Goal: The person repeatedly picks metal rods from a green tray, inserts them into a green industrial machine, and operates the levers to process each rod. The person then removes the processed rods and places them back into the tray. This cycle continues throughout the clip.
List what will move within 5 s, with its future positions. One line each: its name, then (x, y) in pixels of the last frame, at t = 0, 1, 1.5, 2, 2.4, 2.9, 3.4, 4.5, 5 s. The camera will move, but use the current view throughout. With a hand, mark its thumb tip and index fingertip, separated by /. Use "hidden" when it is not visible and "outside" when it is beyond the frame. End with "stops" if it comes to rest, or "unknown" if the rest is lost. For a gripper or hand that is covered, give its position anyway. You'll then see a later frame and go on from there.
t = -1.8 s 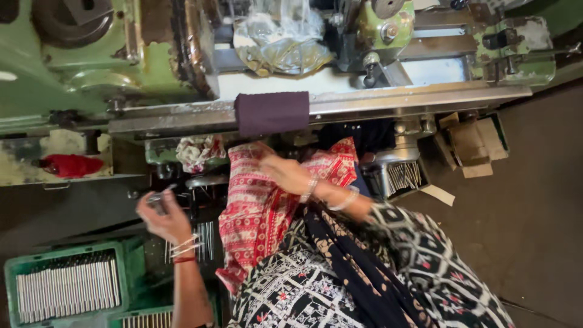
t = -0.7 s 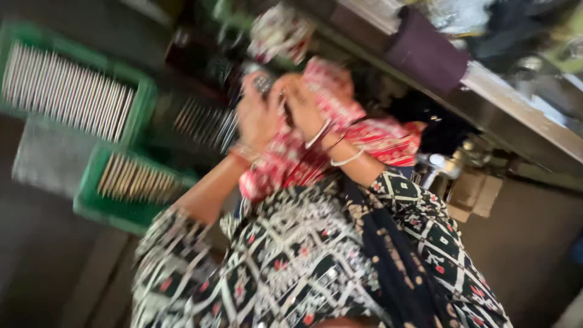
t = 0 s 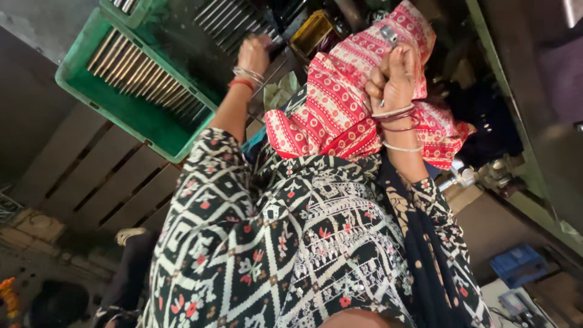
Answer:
steel clamp collar with pin: (389, 35) (403, 30) (399, 32) (397, 27) (393, 36) hidden hidden outside outside
steel rod: hidden hidden hidden hidden (365, 71) (372, 72) (381, 74) outside outside
left hand: (261, 40)/(269, 32) (187, 114)/(183, 117) (207, 95)/(198, 102) (256, 13)/(265, 25) (391, 55)/(407, 23) (405, 77)/(423, 52) (399, 139)/(396, 133) outside outside
right hand: (400, 50)/(395, 55) (410, 48)/(404, 52) (408, 48)/(402, 52) (406, 47)/(401, 56) (401, 47)/(384, 67) (419, 51)/(407, 54) (364, 121)/(371, 144) outside outside

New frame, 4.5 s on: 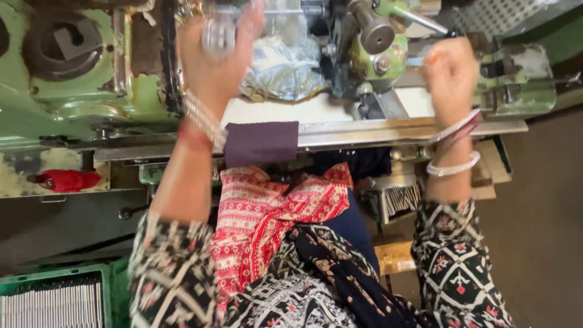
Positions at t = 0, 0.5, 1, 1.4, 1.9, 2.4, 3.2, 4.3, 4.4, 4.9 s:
steel clamp collar with pin: (219, 36) (267, 14) (267, 6) (263, 2) (262, 3) (264, 1) (251, 11) hidden hidden hidden
steel clamp collar with pin: hidden (248, 12) (248, 12) hidden hidden hidden hidden hidden hidden (118, 111)
steel rod: (281, 12) (281, 12) (281, 12) (281, 12) (281, 12) (281, 10) (280, 7) (287, 9) (287, 9) (142, 106)
steel rod: (273, 91) (303, 35) (304, 29) (299, 25) (299, 24) (296, 21) hidden hidden hidden hidden
left hand: (249, 30)/(242, 54) outside/(274, 8) outside outside outside outside outside unknown
right hand: (435, 61)/(436, 65) (455, 23)/(453, 9) (451, 21)/(450, 21) (451, 17)/(451, 19) (452, 17)/(451, 17) (443, 26)/(445, 22) (451, 22)/(448, 18) (560, 127)/(570, 121) (484, 138)/(489, 132) (389, 169)/(390, 160)

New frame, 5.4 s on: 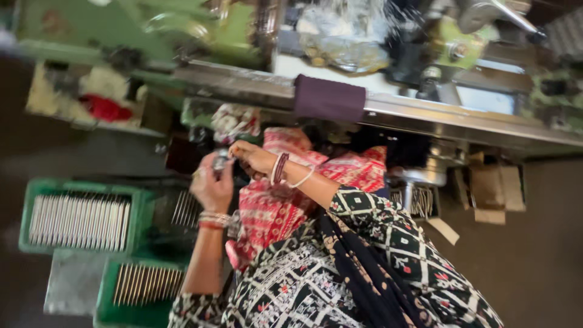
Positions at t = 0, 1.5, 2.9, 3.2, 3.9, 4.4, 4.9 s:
steel clamp collar with pin: (220, 161) (258, 141) (272, 133) (264, 136) (243, 146) (248, 166) (265, 179)
steel rod: (219, 165) (221, 204) hidden hidden hidden hidden hidden
steel rod: hidden hidden (172, 289) (190, 263) (247, 182) (203, 170) (215, 166)
left hand: (229, 161)/(215, 157) (217, 203)/(218, 199) (160, 273)/(166, 274) (152, 218)/(153, 214) (246, 153)/(243, 143) (257, 157)/(245, 162) (272, 161)/(262, 167)
right hand: (233, 149)/(233, 155) (268, 138)/(268, 140) (283, 134)/(282, 134) (272, 137)/(283, 148) (264, 137)/(262, 141) (261, 161)/(273, 178) (296, 160)/(294, 172)

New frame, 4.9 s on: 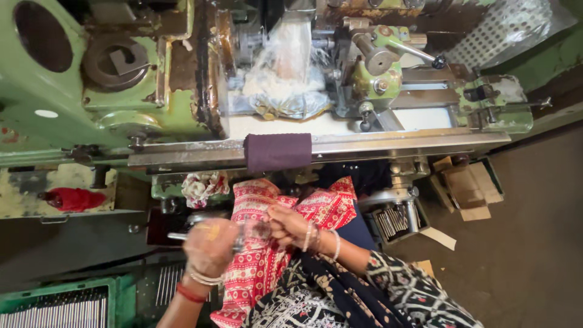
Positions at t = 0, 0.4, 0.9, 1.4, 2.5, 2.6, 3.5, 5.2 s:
steel clamp collar with pin: (239, 237) (152, 248) (209, 212) (286, 33) (279, 37) (278, 38) (278, 37) (265, 47)
steel rod: hidden hidden (310, 30) (310, 30) (310, 30) (310, 30) (310, 30) (304, 46)
steel rod: (187, 237) (151, 251) (209, 213) (308, 58) (309, 55) (310, 56) (308, 53) (293, 48)
left hand: (242, 218)/(234, 226) (164, 221)/(164, 240) (227, 184)/(215, 201) (297, 14)/(298, 23) (281, 23)/(284, 32) (281, 24)/(284, 33) (279, 21)/(283, 31) (268, 28)/(278, 36)
right hand: (269, 209)/(269, 222) (348, 183)/(343, 190) (377, 168)/(375, 175) (447, 49)/(443, 41) (436, 52)/(435, 52) (436, 54)/(434, 53) (436, 57)/(434, 53) (431, 72)/(430, 67)

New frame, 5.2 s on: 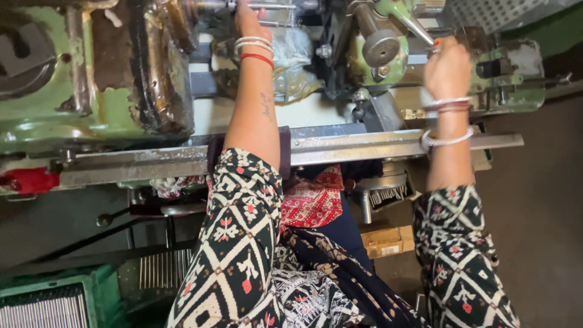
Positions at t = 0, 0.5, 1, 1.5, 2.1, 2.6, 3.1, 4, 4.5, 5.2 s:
steel clamp collar with pin: hidden hidden hidden (100, 237) (161, 235) (185, 238) (217, 173) (223, 175) (219, 175) (192, 198)
steel rod: (275, 25) (273, 26) (194, 126) (114, 226) (156, 247) (191, 237) (205, 229) hidden hidden hidden
machine lever with black knob: (414, 27) (428, 31) stops
left hand: outside outside (282, 30)/(260, 1) (106, 225)/(91, 229) (165, 242)/(144, 242) (188, 235)/(164, 234) (198, 245)/(187, 236) outside outside (191, 225)/(177, 212)
right hand: (442, 48)/(441, 40) (559, 90)/(558, 75) (440, 145)/(439, 134) (265, 213)/(263, 209) (182, 221)/(186, 231) (177, 230)/(181, 238) (226, 172)/(225, 175) (228, 181)/(227, 174) (229, 179)/(228, 178) (206, 202)/(214, 211)

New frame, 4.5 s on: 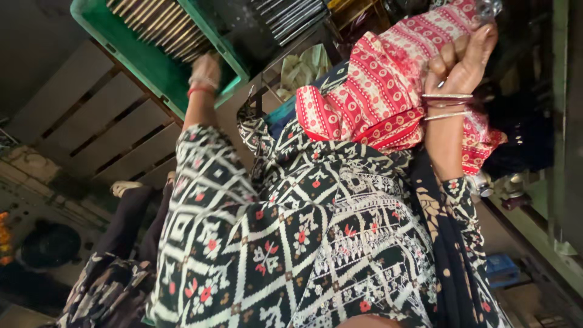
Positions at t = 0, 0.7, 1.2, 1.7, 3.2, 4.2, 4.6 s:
steel clamp collar with pin: (487, 8) outside outside (441, 6) outside outside outside
steel rod: hidden (441, 5) (417, 37) (447, 15) outside outside outside
left hand: (220, 59)/(216, 49) (430, 18)/outside (452, 21)/outside (470, 27)/outside outside outside outside
right hand: (491, 28)/(482, 24) (471, 21)/(455, 39) (489, 9)/(472, 6) (455, 24)/(436, 32) (558, 195)/(544, 188) outside outside

